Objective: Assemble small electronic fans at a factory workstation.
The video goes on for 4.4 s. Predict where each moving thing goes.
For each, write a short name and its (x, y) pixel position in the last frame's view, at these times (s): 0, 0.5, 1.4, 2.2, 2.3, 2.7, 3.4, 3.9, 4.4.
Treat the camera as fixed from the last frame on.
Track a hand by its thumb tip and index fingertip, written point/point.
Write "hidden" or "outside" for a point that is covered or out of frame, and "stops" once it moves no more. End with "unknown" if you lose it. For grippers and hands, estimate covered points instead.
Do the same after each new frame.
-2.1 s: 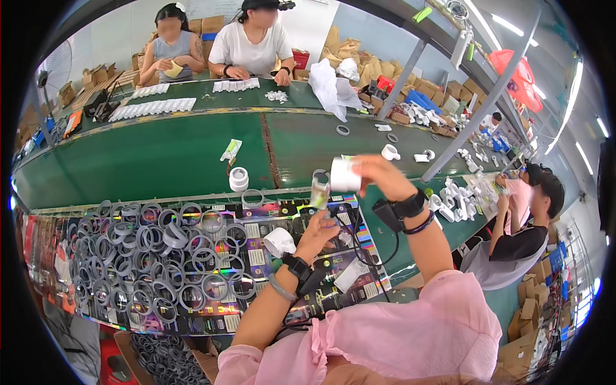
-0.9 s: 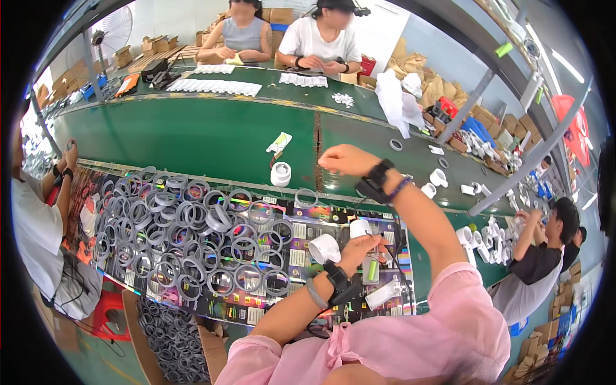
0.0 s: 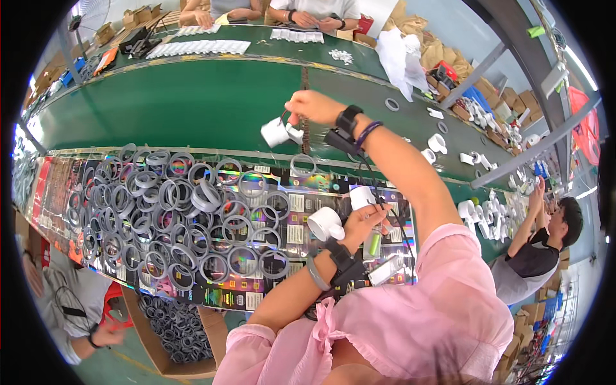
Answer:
white fan assembly with green battery: (365, 205) (369, 216) (381, 214) (388, 220) (386, 221) (400, 231) (432, 240) outside hidden
white fan assembly with green battery: (280, 132) (355, 180) (355, 180) (355, 180) (355, 180) (356, 197) (395, 207) outside hidden
white fan assembly with green battery: (427, 156) (427, 156) (427, 156) (453, 149) (464, 153) (448, 194) (421, 210) outside hidden
left hand: (384, 212)/(390, 210) (369, 199)/(386, 203) (367, 207)/(378, 211) (375, 210)/(384, 206) (372, 207)/(382, 204) (387, 212)/(399, 203) (418, 208)/(426, 200) unknown
right hand: (286, 108)/(295, 116) (379, 198)/(371, 188) (413, 164)/(406, 156) (451, 148)/(454, 136) (469, 150)/(466, 137) (469, 187)/(449, 173) (426, 191)/(408, 189) (407, 204)/(399, 204) (405, 207)/(398, 206)

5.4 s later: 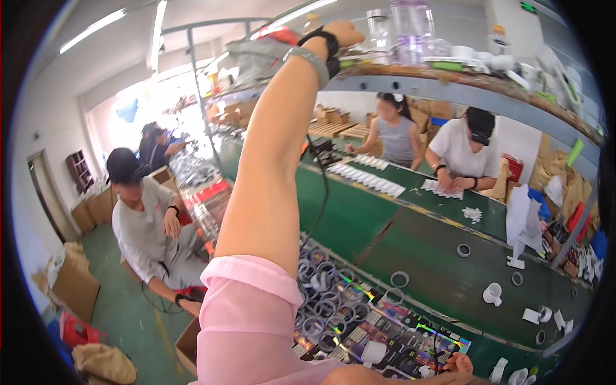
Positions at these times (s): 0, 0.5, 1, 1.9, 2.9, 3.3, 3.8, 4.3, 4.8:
white fan assembly with green battery: (283, 41) (300, 58) hidden hidden hidden hidden hidden hidden hidden
white round fan housing with grille: (373, 353) (373, 353) (373, 353) (373, 353) (377, 351) (370, 344) (368, 347) (354, 330) (354, 329)
flat white handle cover: hidden hidden hidden hidden (393, 383) (396, 383) (415, 378) (400, 355) (386, 349)
left hand: (348, 36)/(342, 32) (346, 295)/(367, 275) (347, 377)/(363, 355) (351, 378)/(367, 364) (365, 362)/(363, 359) (365, 353)/(365, 350) (362, 358)/(364, 357) (350, 340)/(350, 340) (349, 325)/(354, 323)
right hand: (456, 347)/(448, 345) (379, 381)/(387, 361) (377, 384)/(371, 375) outside (395, 384)/(399, 379) (395, 384)/(401, 378) (416, 376)/(419, 372) (404, 354)/(411, 339) (392, 354)/(402, 338)

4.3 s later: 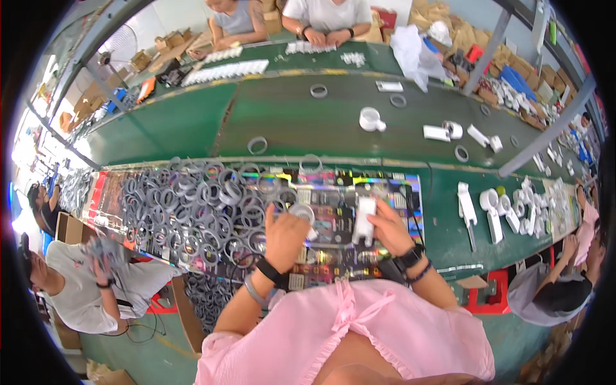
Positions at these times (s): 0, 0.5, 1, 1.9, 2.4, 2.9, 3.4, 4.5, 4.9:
flat white handle cover: (365, 220) (347, 220) stops
gray plastic ring: (257, 145) (257, 145) (257, 145) (292, 142) (293, 111) (288, 105) (362, 107) (300, 88) (206, 137)
gray plastic ring: (319, 91) (319, 91) (319, 91) (319, 91) (319, 91) (302, 90) (373, 102) (316, 80) (218, 125)
gray plastic ring: (398, 100) (398, 100) (398, 100) (398, 100) (398, 100) (398, 100) (395, 91) (336, 72) (224, 120)
left hand: (305, 229)/(306, 229) (294, 214)/(298, 209) (262, 173)/(261, 165) (291, 150)/(286, 148) (295, 107)/(296, 103) (291, 99)/(290, 94) (363, 101)/(362, 97) (295, 84)/(304, 79) (195, 140)/(205, 126)
right hand: (369, 218)/(366, 199) (356, 223)/(356, 202) (372, 207)/(369, 196) (360, 216)/(356, 209) (361, 219)/(358, 213) (364, 220)/(360, 213) (365, 220)/(362, 213) (370, 220)/(366, 213) (375, 220)/(372, 214)

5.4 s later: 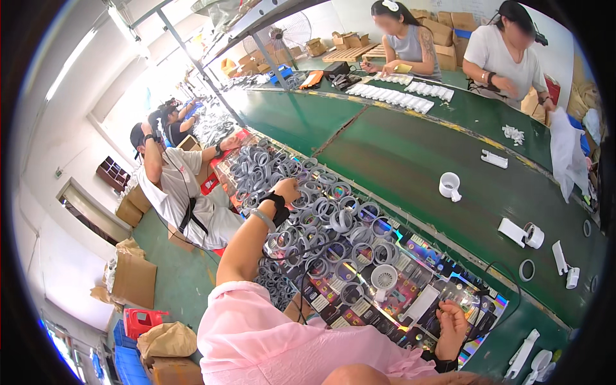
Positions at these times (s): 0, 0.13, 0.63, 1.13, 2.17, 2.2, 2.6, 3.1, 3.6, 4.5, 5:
white fan assembly with green battery: (568, 269) (568, 269) (568, 269) (568, 269) (568, 269) (568, 269) (568, 269) (568, 269) (568, 269) (538, 244) (530, 231)
left hand: (300, 195)/(296, 186) (301, 198)/(297, 187) (312, 197)/(306, 176) (417, 305)/(433, 296) (431, 304)/(438, 300) (429, 300)/(435, 295) (428, 333)/(437, 328) (444, 346)/(444, 347) (443, 345)/(443, 346) (434, 335)/(434, 339) (435, 328)/(436, 332)
right hand: (446, 314)/(444, 308) (446, 314)/(444, 309) (446, 313)/(445, 308) (446, 313)/(445, 307) (450, 315)/(449, 309) (448, 313)/(447, 307) (444, 311)/(443, 305) (488, 376)/(491, 368) unknown

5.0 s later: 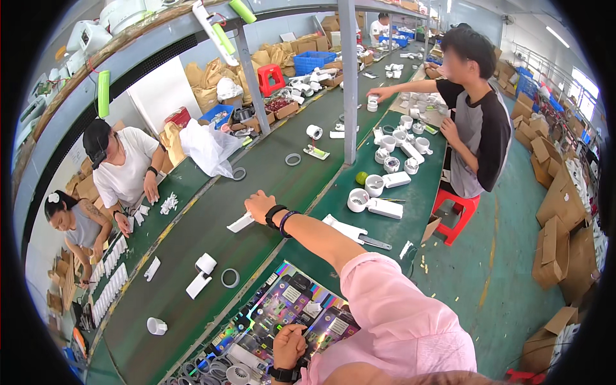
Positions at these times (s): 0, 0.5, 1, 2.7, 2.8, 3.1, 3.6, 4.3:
white fan assembly with green battery: (246, 218) (272, 283) (286, 331) (263, 362) (263, 362) (273, 368) outside hidden
white fan assembly with green battery: (203, 271) (203, 271) (203, 271) (240, 309) (243, 314) (246, 337) outside hidden
left hand: (300, 330)/(305, 328) (291, 328)/(284, 314) (290, 333)/(278, 326) (247, 353)/(255, 345) (246, 353)/(254, 344) (245, 366)/(257, 350) outside/(256, 373) unknown
right hand: (254, 216)/(252, 213) (260, 279)/(262, 275) (272, 334)/(272, 331) (204, 283)/(220, 323) (207, 287)/(224, 328) (219, 305)/(229, 334) (262, 304)/(262, 323) (267, 313)/(267, 321)

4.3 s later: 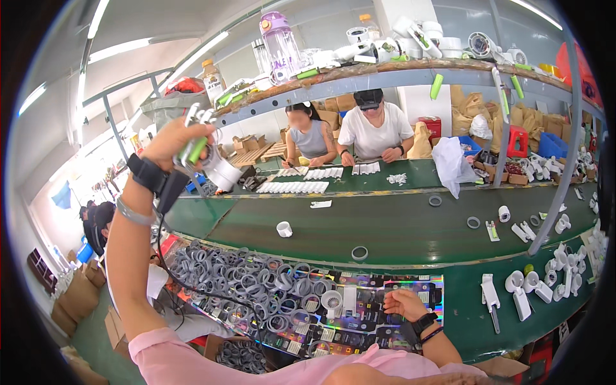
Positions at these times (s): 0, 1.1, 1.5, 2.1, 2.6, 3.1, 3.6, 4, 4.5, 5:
white round fan housing with grille: (332, 301) (332, 301) (332, 301) (332, 301) (320, 300) stops
white fan assembly with green battery: (200, 154) (259, 76) (251, 81) hidden hidden hidden hidden hidden hidden hidden
white fan assembly with green battery: (214, 164) (264, 72) (257, 77) hidden hidden hidden hidden hidden hidden hidden
white round fan housing: (284, 229) (284, 229) (284, 229) (284, 229) (284, 229) (284, 229) (263, 226) stops
flat white handle cover: (321, 204) (321, 204) (321, 204) (321, 204) (321, 204) (321, 204) (321, 204) (321, 204) (296, 205) (259, 211)
left hand: (211, 128)/(210, 140) (261, 84)/(258, 65) (252, 78)/(244, 64) (324, 314)/(336, 296) (313, 325)/(322, 311) (296, 305)/(297, 299) (266, 230)/(262, 225) (282, 218)/(282, 219) (306, 207)/(306, 208) (275, 218)/(272, 217)
right hand: (395, 293)/(387, 297) (393, 297)/(387, 299) (394, 299)/(387, 302) (393, 296)/(386, 300) (396, 296)/(388, 301) (395, 297)/(388, 301) (400, 300)/(392, 304) (402, 302)/(395, 304) (405, 302)/(398, 306) (404, 294)/(396, 301)

